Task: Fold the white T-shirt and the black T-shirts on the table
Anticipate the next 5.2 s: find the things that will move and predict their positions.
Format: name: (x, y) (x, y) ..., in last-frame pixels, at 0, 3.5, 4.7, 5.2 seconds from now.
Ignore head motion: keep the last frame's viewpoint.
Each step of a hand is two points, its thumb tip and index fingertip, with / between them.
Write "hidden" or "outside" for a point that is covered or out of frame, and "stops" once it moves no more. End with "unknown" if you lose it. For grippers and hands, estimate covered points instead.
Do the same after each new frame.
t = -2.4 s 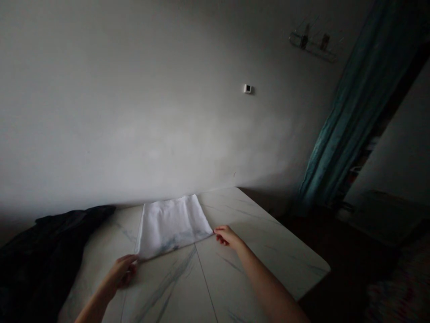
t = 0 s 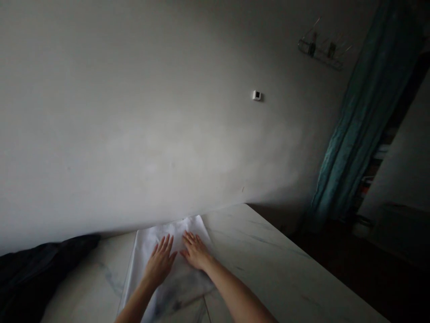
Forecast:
white T-shirt with blue-gray print: (171, 266) (257, 240) (246, 229) (249, 228)
left hand: (172, 254)/(173, 239) (221, 227)/(221, 233) (217, 222)/(211, 215) (237, 245)/(230, 233)
right hand: (182, 251)/(183, 236) (271, 221)/(267, 221) (265, 216)/(266, 215) (275, 223)/(274, 224)

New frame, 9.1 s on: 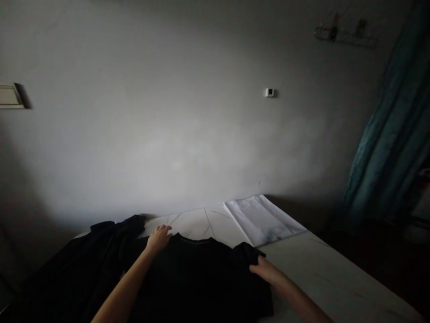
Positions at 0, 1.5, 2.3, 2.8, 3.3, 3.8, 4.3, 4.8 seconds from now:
black T-shirt: (198, 283) (201, 255) (198, 252) (200, 253) (204, 256) (204, 255) (199, 263) (197, 265)
left hand: (170, 233)/(172, 230) (189, 233)/(187, 230) (181, 232)/(182, 233) (190, 234)/(190, 243) (191, 248)/(193, 246) (196, 235)/(193, 237) (195, 229)/(190, 230) (197, 232)/(197, 233)
right hand: (252, 269)/(246, 264) (210, 239)/(208, 226) (214, 231)/(213, 228) (207, 239)/(205, 231) (211, 236)/(208, 235) (214, 238)/(212, 236) (208, 227)/(204, 228) (205, 230)/(207, 230)

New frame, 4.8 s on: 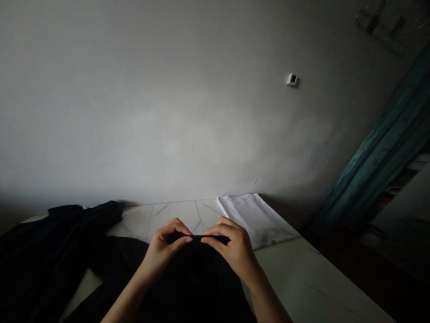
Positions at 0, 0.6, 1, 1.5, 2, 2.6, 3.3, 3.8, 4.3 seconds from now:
black T-shirt: (188, 285) (188, 288) (187, 287) (218, 262) (217, 242) (196, 272) (196, 263) (199, 266) (192, 270)
left hand: (191, 237)/(190, 238) (194, 241)/(195, 242) (189, 255)/(189, 243) (181, 242)/(179, 241) (192, 209)/(183, 214) (193, 234)/(198, 222) (180, 238)/(179, 230) (185, 253)/(187, 238) (171, 245)/(178, 242)
right hand: (203, 237)/(204, 236) (193, 243)/(193, 242) (206, 234)/(208, 241) (281, 190)/(278, 194) (223, 192)/(221, 195) (188, 228)/(192, 228) (211, 219)/(213, 227) (204, 237)/(206, 220) (201, 232)/(204, 227)

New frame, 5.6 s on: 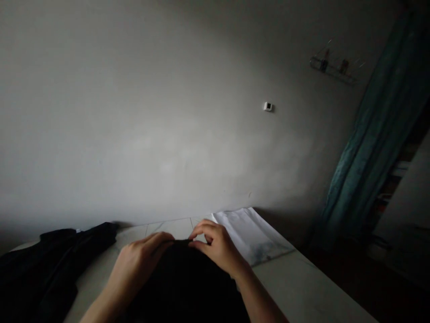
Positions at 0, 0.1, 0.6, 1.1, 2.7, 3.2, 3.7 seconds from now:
black T-shirt: (185, 287) (185, 282) (170, 269) (186, 291) (179, 241) (189, 254) (189, 263)
left hand: (167, 243)/(173, 243) (150, 224)/(153, 222) unknown
right hand: (188, 243)/(189, 240) (205, 221)/(207, 216) (231, 200)/(231, 198) (233, 217)/(231, 211) (240, 131)/(240, 133) (244, 154)/(239, 154) (237, 167)/(237, 170)

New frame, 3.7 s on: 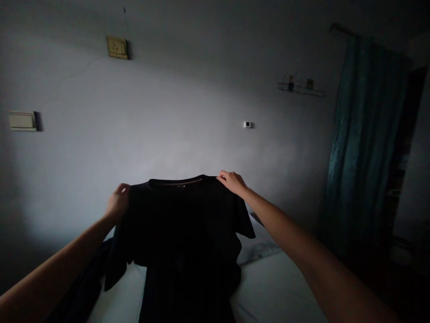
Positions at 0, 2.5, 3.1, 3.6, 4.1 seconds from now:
black T-shirt: (183, 251) (178, 260) (177, 262) (178, 266) (180, 261)
right hand: (218, 178)/(219, 180) (205, 223)/(203, 225) (203, 226)/(204, 224) (195, 230)/(197, 227) (189, 239)/(195, 231)

